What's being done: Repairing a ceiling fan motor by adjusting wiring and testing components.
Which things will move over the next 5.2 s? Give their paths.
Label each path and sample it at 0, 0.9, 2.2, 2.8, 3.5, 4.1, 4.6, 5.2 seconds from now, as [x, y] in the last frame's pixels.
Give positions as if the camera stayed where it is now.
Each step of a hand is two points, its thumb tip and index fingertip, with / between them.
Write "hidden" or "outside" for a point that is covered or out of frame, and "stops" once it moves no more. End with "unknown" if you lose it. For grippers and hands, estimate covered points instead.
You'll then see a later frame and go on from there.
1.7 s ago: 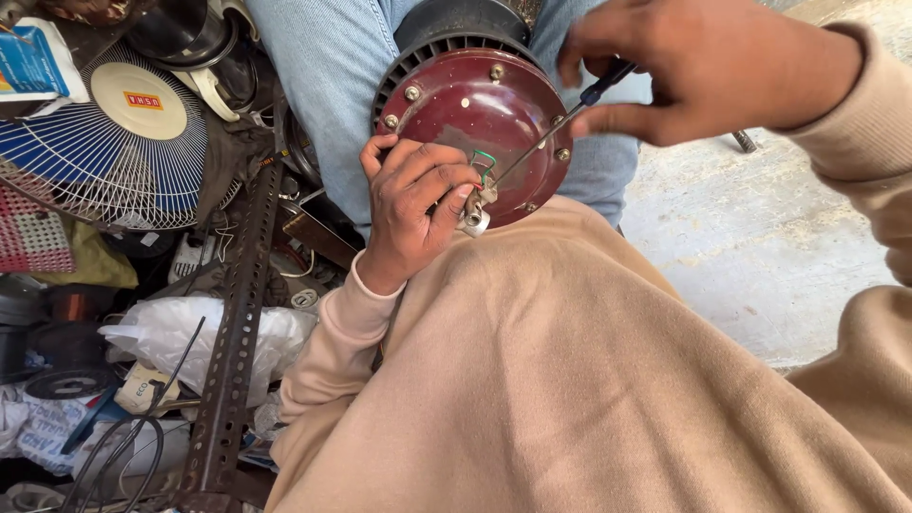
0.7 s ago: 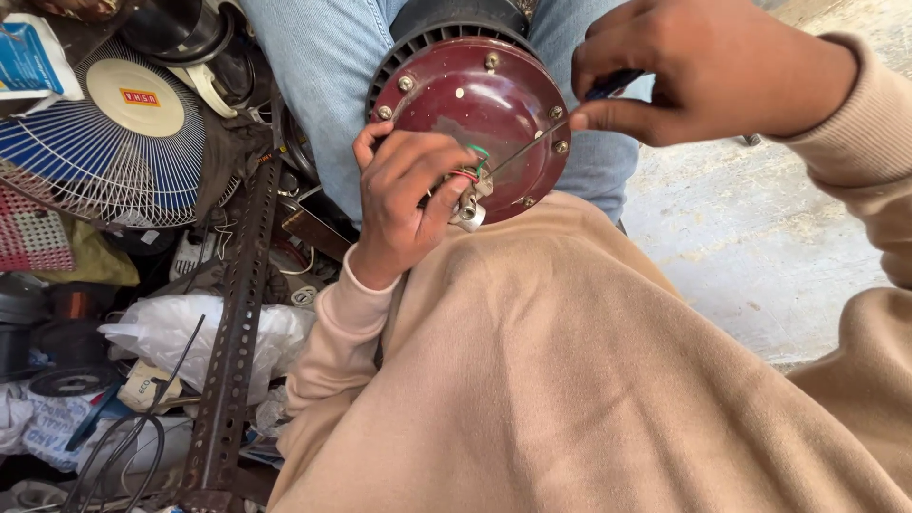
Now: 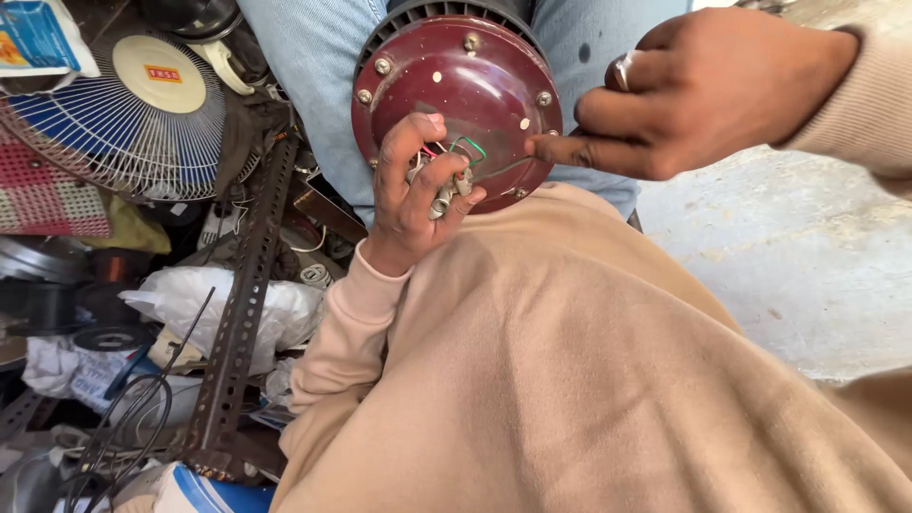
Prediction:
maroon ceiling fan motor: [455, 105] [460, 112] [419, 138] [402, 150] [403, 156] [415, 150] [419, 123] [410, 69]
blue-handled screwdriver: [549, 151] [554, 185] [450, 119] [468, 99] [461, 132] [454, 160] [505, 120] [574, 66]
left hand: [488, 187]/[460, 157] [488, 200]/[458, 167] [406, 174]/[378, 149] [388, 182]/[390, 172] [379, 155]/[392, 147] [415, 144]/[419, 132] [437, 158]/[447, 152] [421, 132]/[432, 117]
right hand: [631, 103]/[541, 136] [567, 179]/[532, 178] [443, 137]/[446, 122] [445, 110]/[452, 109] [417, 163]/[422, 139] [435, 204]/[435, 195] [445, 187]/[435, 184] [566, 81]/[577, 59]

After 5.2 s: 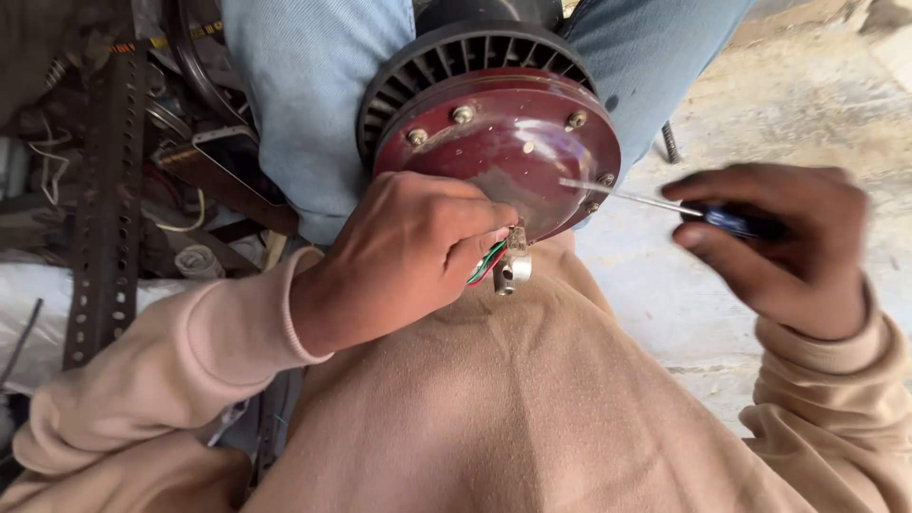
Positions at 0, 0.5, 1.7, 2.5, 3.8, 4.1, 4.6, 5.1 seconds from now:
maroon ceiling fan motor: [494, 143] [497, 144] [515, 139] [521, 138] [519, 137] [525, 140] [529, 141] [518, 138]
blue-handled screwdriver: [678, 209] [531, 256] [654, 207] [658, 212] [663, 233] [674, 227] [665, 213] [682, 236]
left hand: [495, 222]/[514, 210] [500, 229]/[505, 212] [531, 242]/[520, 243] [537, 240]/[526, 236] [535, 245]/[530, 235] [537, 249]/[532, 234] [535, 244]/[543, 220] [509, 247]/[497, 260]
right hand: [671, 223]/[676, 200] [546, 221]/[538, 212] [675, 217]/[664, 205] [684, 225]/[671, 207] [669, 232]/[677, 235] [669, 238]/[670, 220] [658, 226]/[668, 200] [703, 268]/[696, 231]

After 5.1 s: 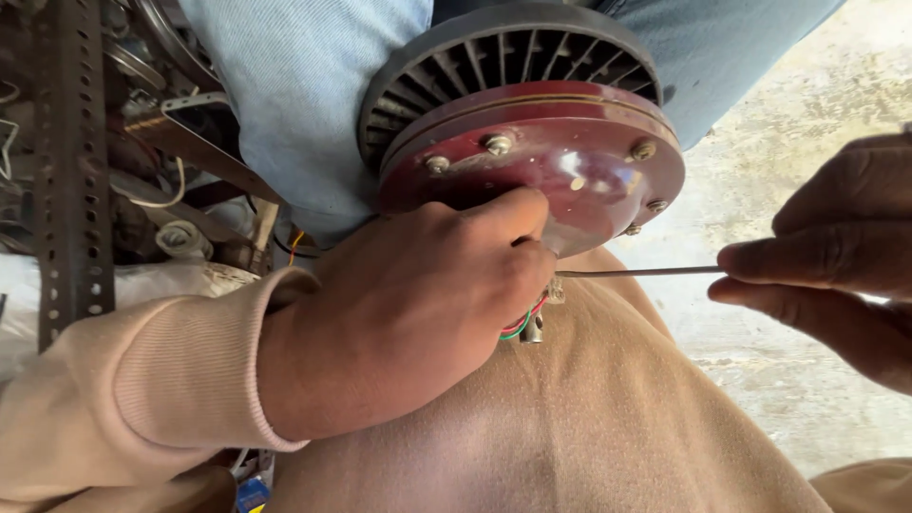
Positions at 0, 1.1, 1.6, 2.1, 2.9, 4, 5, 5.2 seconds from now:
maroon ceiling fan motor: [529, 150] [495, 125] [515, 124] [509, 126] [507, 138] [531, 146] [585, 160] [548, 136]
blue-handled screwdriver: [712, 269] [765, 246] [785, 246] [787, 257] [757, 257] [682, 246] [588, 295] [551, 279]
left hand: [507, 285]/[492, 300] [494, 258]/[473, 266] [505, 263]/[483, 267] [509, 257]/[494, 256] [514, 268]/[495, 284] [526, 279]/[538, 261] [574, 296]/[566, 253] [565, 283]/[558, 255]
right hand: [733, 311]/[732, 267] [773, 290]/[775, 241] [787, 264]/[821, 227] [788, 277]/[813, 233] [755, 278]/[774, 239] [688, 273]/[679, 235] [552, 302]/[587, 274] [509, 303]/[552, 249]

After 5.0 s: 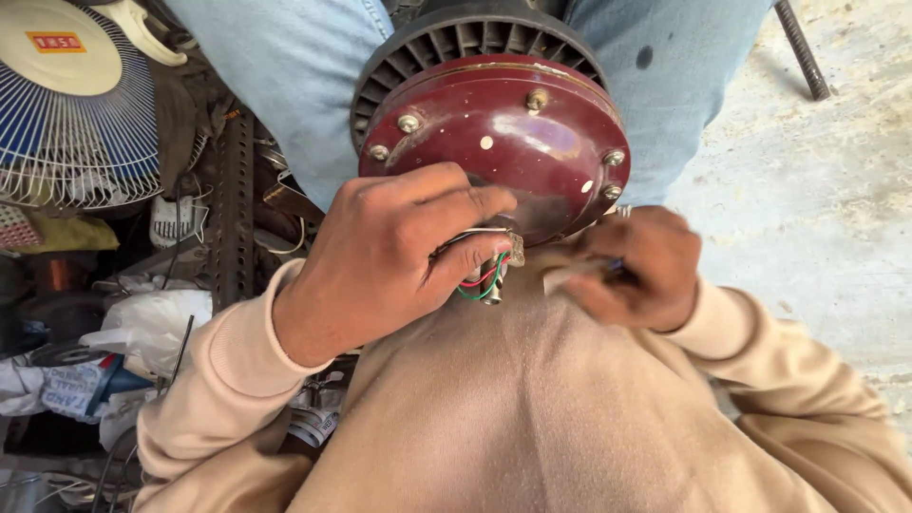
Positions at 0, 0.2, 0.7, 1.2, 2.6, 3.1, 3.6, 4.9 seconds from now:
maroon ceiling fan motor: [492, 134] [490, 126] [465, 126] [463, 113] [446, 111] [416, 112] [441, 118] [468, 112]
blue-handled screwdriver: [591, 271] [541, 253] [517, 264] [529, 252] [489, 227] [467, 220] [573, 199] [619, 189]
left hand: [505, 243]/[499, 210] [494, 231]/[489, 211] [467, 232]/[463, 226] [444, 232]/[439, 223] [401, 287]/[328, 218] [472, 229]/[368, 196] [483, 233]/[411, 204] [495, 238]/[451, 219]
right hand: [557, 278]/[589, 251] [508, 277]/[534, 224] [508, 264]/[522, 230] [519, 250]/[539, 217] [473, 236]/[490, 218] [470, 238]/[481, 208] [594, 210]/[590, 184] [642, 178]/[637, 159]

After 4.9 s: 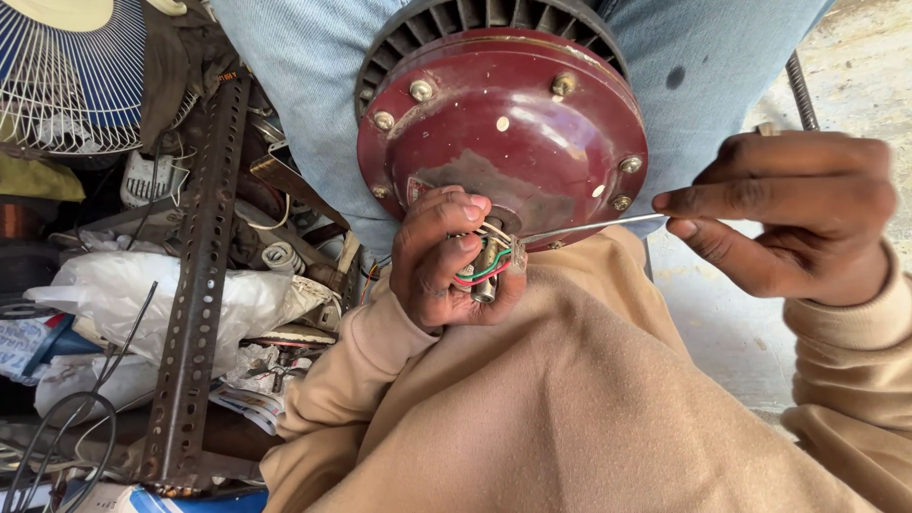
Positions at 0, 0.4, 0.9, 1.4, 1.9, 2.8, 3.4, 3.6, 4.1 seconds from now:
maroon ceiling fan motor: [500, 125] [498, 119] [499, 123] [498, 122] [500, 122] [491, 126] [453, 225] [450, 235] [450, 223]
blue-handled screwdriver: [648, 218] [668, 218] [665, 203] [655, 187] [657, 191] [685, 288] [551, 271] [535, 273] [571, 233]
left hand: [513, 255]/[475, 237] [511, 245]/[474, 231] [511, 247]/[475, 228] [509, 243]/[474, 221] [510, 244]/[474, 220] [511, 242]/[459, 203] [499, 282]/[406, 241] [490, 259]/[417, 276] [496, 239]/[455, 240]
right hand: [673, 209]/[671, 189] [699, 256]/[683, 199] [698, 220]/[722, 179] [676, 206]/[711, 170] [672, 214]/[705, 171] [604, 240]/[660, 252] [486, 250]/[541, 270] [479, 254]/[529, 276] [613, 265]/[599, 243]

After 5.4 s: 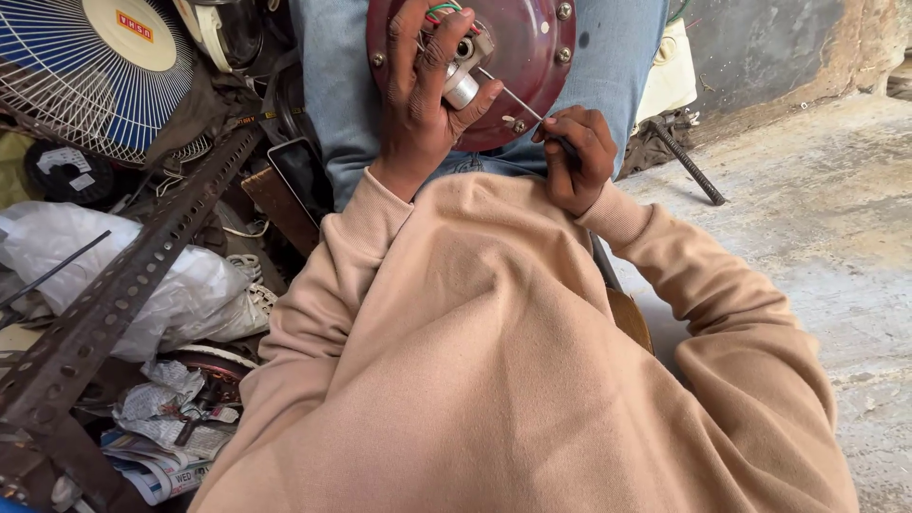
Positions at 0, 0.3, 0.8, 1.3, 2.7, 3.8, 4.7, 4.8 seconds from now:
maroon ceiling fan motor: [470, 50] [471, 52] [466, 51] [441, 47] [439, 30] [452, 24] outside outside
blue-handled screwdriver: [534, 114] [535, 114] [537, 110] [526, 129] [533, 114] [520, 126] [605, 45] [579, 51]
left hand: [505, 86]/[466, 18] [506, 87]/[468, 21] [505, 91]/[463, 18] [483, 93]/[451, 28] [482, 91]/[452, 33] [491, 105]/[460, 38] [457, 107]/[449, 25] [483, 102]/[451, 5]
right hand: [556, 133]/[549, 124] [551, 132]/[547, 124] [552, 126]/[548, 117] [550, 140]/[557, 147] [553, 119]/[546, 128] [530, 135]/[522, 133] [620, 55]/[598, 44] [603, 58]/[595, 40]

